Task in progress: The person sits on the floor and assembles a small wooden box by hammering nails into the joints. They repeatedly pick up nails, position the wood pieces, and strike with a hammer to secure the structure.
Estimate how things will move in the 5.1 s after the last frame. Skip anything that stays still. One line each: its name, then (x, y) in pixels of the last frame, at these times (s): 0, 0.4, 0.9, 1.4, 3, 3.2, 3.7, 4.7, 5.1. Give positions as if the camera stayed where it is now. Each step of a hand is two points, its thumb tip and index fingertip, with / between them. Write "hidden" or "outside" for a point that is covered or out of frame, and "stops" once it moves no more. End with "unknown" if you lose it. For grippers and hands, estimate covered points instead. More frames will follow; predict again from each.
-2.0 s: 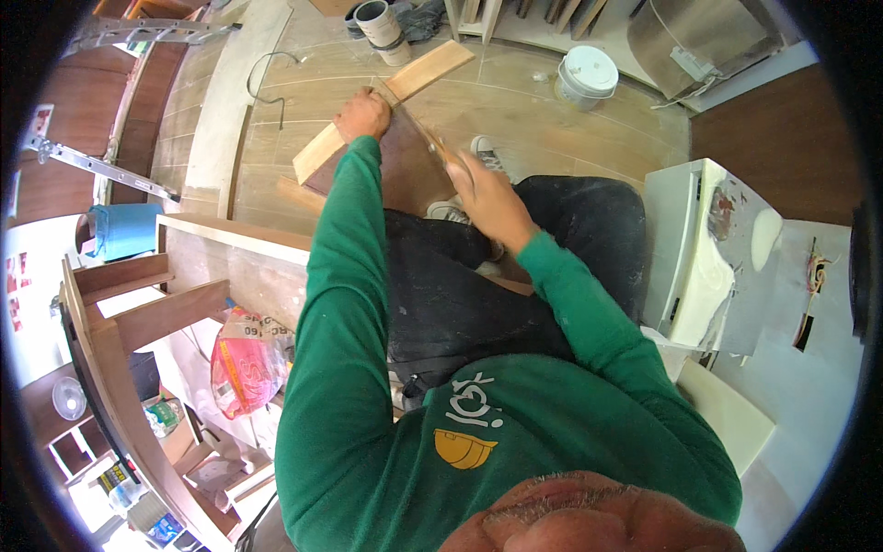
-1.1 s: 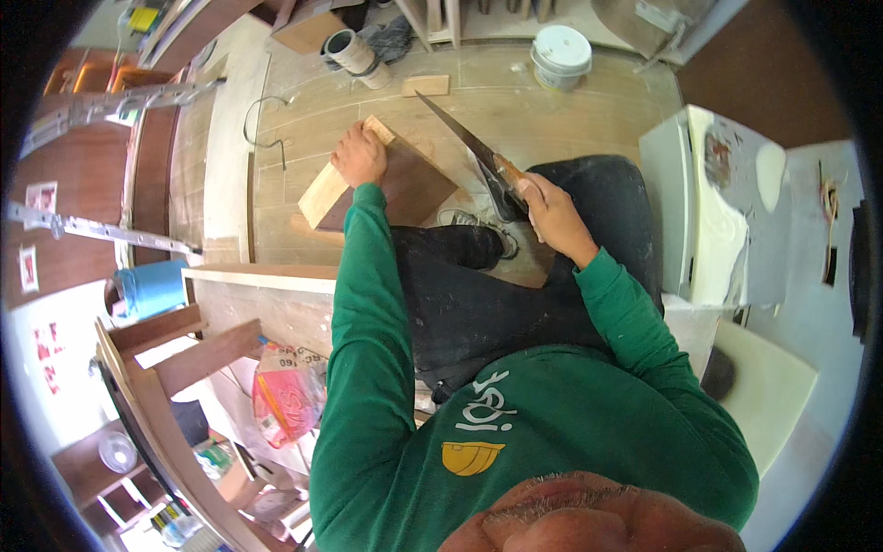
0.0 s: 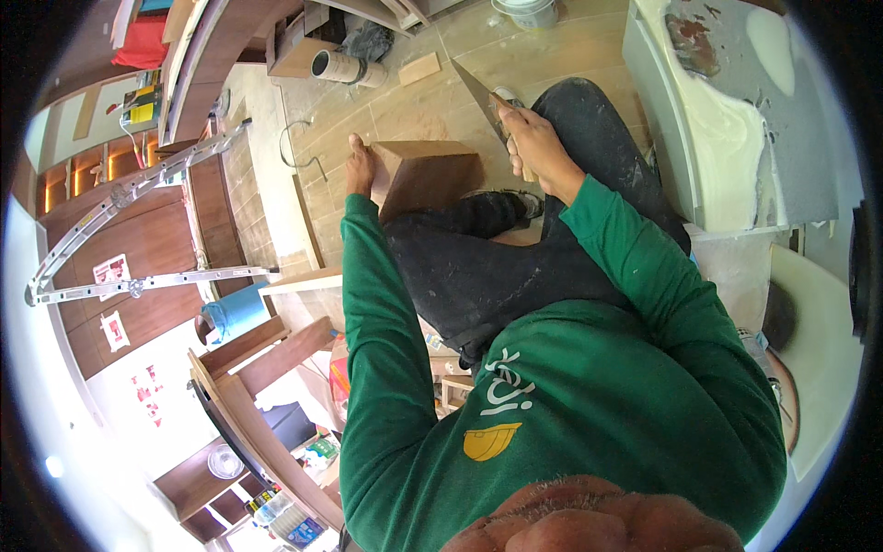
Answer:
hand saw with wooden handle: (486, 103) (497, 94) (462, 55) (526, 29) (539, 66) stops
small open wooden box: (421, 174) (407, 172) (381, 192) (381, 192) (376, 192) (401, 164) (383, 115) (393, 187) (428, 160)
long plywood strip: (354, 235) (354, 235) (354, 235) (354, 235) (341, 204) (333, 195) (327, 200) (352, 227) (355, 212)
left hand: (353, 132)/(370, 157) (356, 192)/(338, 189) (373, 313)/(356, 314) (324, 262)/(322, 258) (354, 207)/(367, 192) (353, 186)/(363, 174) (344, 202)/(355, 194) (348, 205)/(349, 195) (362, 188)/(369, 180)
right hand: (502, 109)/(499, 123) (500, 110)/(502, 116) (526, 69)/(515, 70) (525, 61)/(529, 52) (362, 181)/(353, 156) (369, 228)/(348, 191) (431, 14)/(439, 21) (420, 149)/(444, 172) (467, 62)/(461, 96)

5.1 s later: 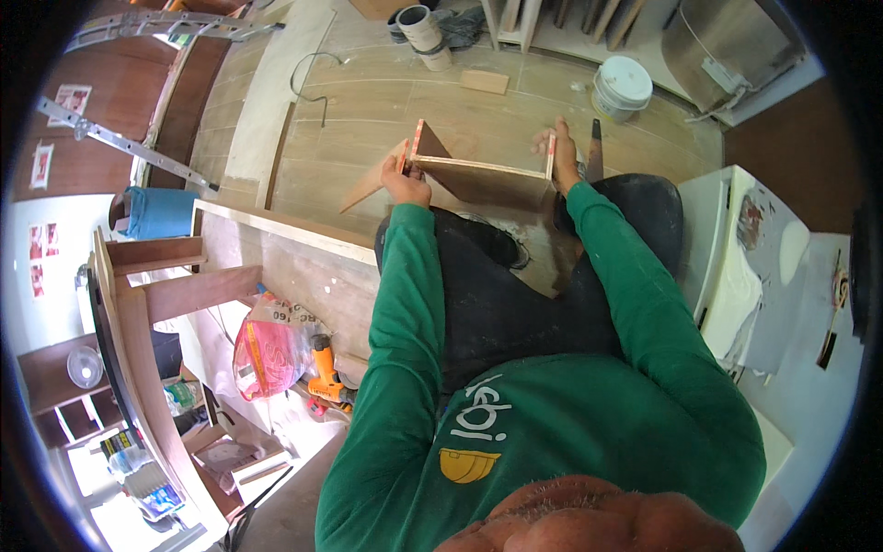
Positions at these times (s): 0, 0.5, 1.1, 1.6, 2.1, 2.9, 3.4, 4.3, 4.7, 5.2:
small open wooden box: (483, 172) (485, 183) (518, 219) (518, 219) (518, 219) (518, 219) (522, 191) (523, 213) (518, 231) (517, 223)
long plywood strip: (375, 177) (332, 147) (445, 94) (456, 141) (441, 163) (455, 156) (445, 155) (444, 154) (454, 147) (478, 153)
left hand: (387, 157)/(398, 153) (372, 161)/(378, 156) (466, 168)/(496, 167) (435, 158)/(432, 145) (473, 191)/(508, 129) (503, 196)/(509, 130) (481, 177)/(468, 113) (413, 154)/(457, 129) (432, 164)/(425, 128) (486, 203)/(479, 194)
right hand: (564, 114)/(536, 136) (538, 143)/(544, 159) (529, 174)/(513, 173) (547, 158)/(533, 170) (554, 157)/(536, 165) (566, 140)/(563, 147) (539, 141)/(546, 134) (520, 209)/(528, 213) (506, 196)/(511, 190) (520, 180)/(520, 179)

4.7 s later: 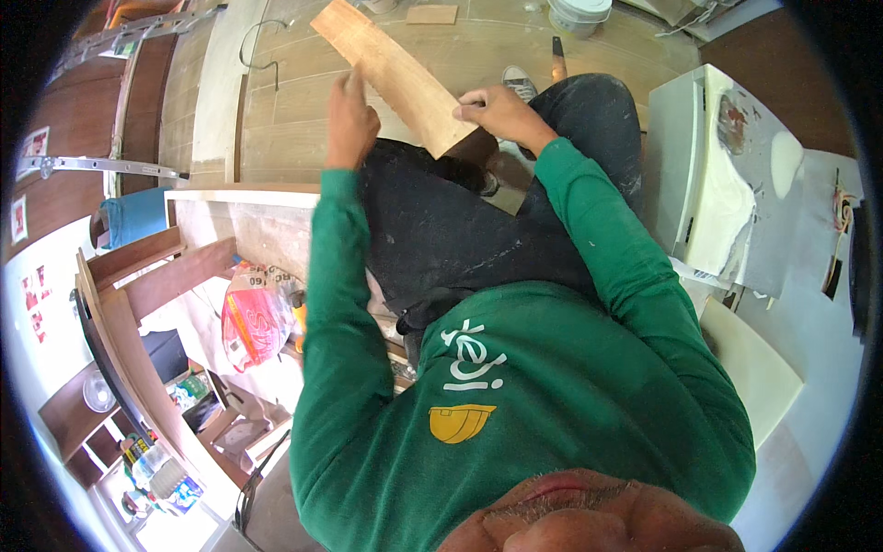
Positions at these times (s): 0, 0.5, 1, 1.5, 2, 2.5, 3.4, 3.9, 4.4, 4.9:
long plywood strip: (393, 76) (419, 79) (436, 78) (441, 84) (449, 92) (454, 101) (454, 102) (452, 102) (426, 56) (426, 56)
left hand: (371, 97)/(357, 63) (432, 125)/(426, 118) (443, 126)/(434, 116) (433, 125)/(428, 118) (435, 124)/(430, 118) (430, 122)/(430, 115) (438, 126)/(429, 118) (437, 128)/(416, 108) (318, 170)/(303, 158) (296, 171)/(296, 163)
right hand: (453, 114)/(460, 109) (467, 96)/(469, 97) (476, 96)/(478, 95) (470, 93)/(472, 92) (474, 95)/(475, 92) (475, 96)/(475, 94) (476, 95)/(478, 97) (541, 60)/(543, 44) (610, 130)/(622, 130) (600, 134)/(608, 137)

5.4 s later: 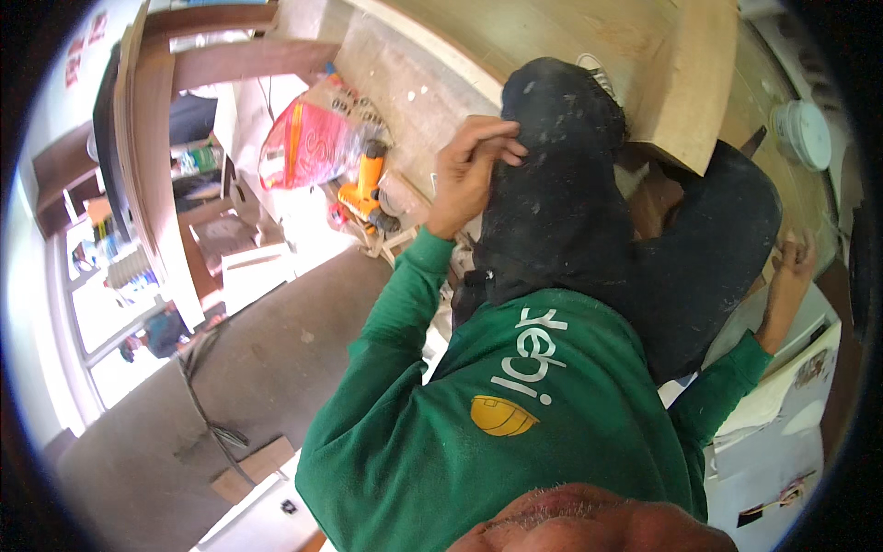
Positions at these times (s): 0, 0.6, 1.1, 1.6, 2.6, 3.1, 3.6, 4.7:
long plywood strip: (697, 76) (697, 76) (697, 76) (697, 76) (697, 76) (697, 76) (697, 76) (685, 117)
claw hammer: hidden hidden hidden hidden (640, 390) (638, 397) (723, 353) (725, 279)
left hand: (503, 142)/(511, 123) (403, 258)/(402, 252) (416, 256)/(416, 252) (407, 241)/(404, 222) (407, 260)/(402, 254) (543, 119)/(552, 103) (659, 117)/(662, 116) (658, 126)/(663, 125)
right hand: (792, 233)/(804, 229) (778, 143)/(804, 130) (813, 199)/(831, 191) (754, 338)/(792, 330) (622, 386)/(623, 396) (622, 396)/(621, 399) (713, 355)/(710, 344) (710, 281)/(720, 275)

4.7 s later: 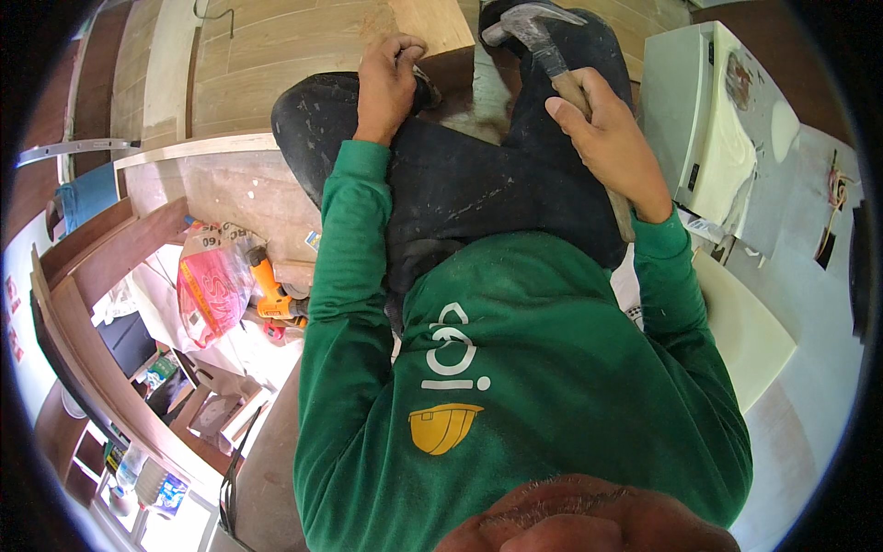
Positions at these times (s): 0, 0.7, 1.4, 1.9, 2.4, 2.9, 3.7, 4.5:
long plywood strip: (433, 23) (425, 11) (432, 27) (439, 27) (428, 19) (433, 19) (437, 11) (429, 0)
claw hammer: (567, 90) (483, 65) (546, 77) (563, 87) (501, 67) (497, 63) (467, 65) (479, 61)
left hand: (414, 48)/(418, 45) (418, 56)/(424, 47) (409, 31)/(397, 16) (414, 20)/(400, 12) (417, 18)/(400, 15) (417, 25)/(400, 21) (415, 20)/(401, 13) (425, 17)/(411, 11)
right hand: (552, 102)/(565, 94) (492, 85)/(487, 55) (543, 92)/(542, 70) (564, 105)/(565, 85) (514, 97)/(492, 42) (509, 97)/(489, 35) (490, 101)/(467, 52) (500, 85)/(477, 32)

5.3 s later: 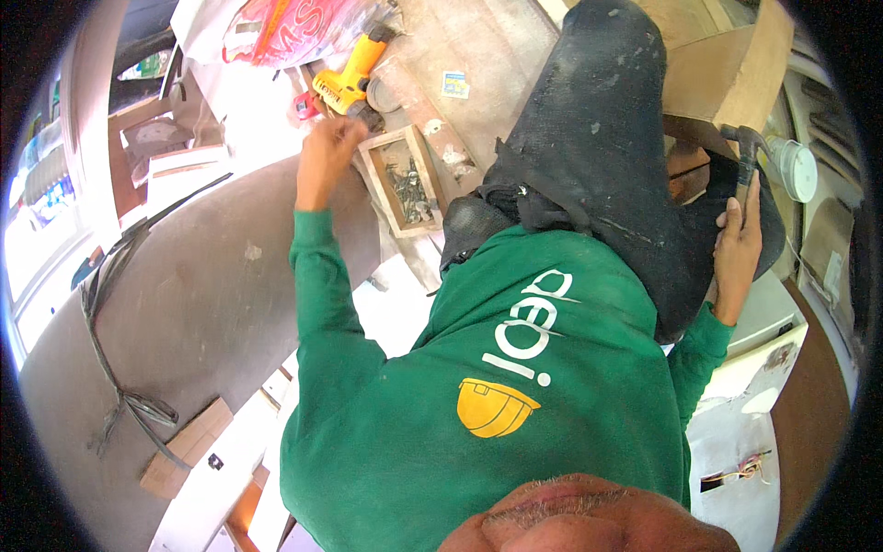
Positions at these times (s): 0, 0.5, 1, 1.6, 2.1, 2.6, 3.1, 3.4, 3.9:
long plywood strip: (759, 66) (759, 66) (759, 66) (759, 66) (759, 66) (759, 66) (778, 129) (773, 128) (775, 139)
claw hammer: (744, 182) (746, 181) (742, 183) (746, 186) (764, 271) (743, 279) (738, 265) (744, 265) (771, 256)
left hand: (363, 127)/(355, 128) (406, 166)/(404, 160) (402, 160)/(399, 161) (390, 128)/(398, 120) (689, 85)/(693, 78) (741, 133)/(740, 125) (735, 137)/(736, 135) (732, 136)/(734, 135) (733, 143)/(737, 145)
right hand: (735, 200)/(753, 171) (735, 199)/(752, 171) (734, 196)/(750, 171) (737, 197)/(751, 174) (759, 268)/(767, 255) (737, 280)/(740, 275) (731, 267)/(735, 261) (735, 267)/(741, 262) (752, 269)/(782, 255)

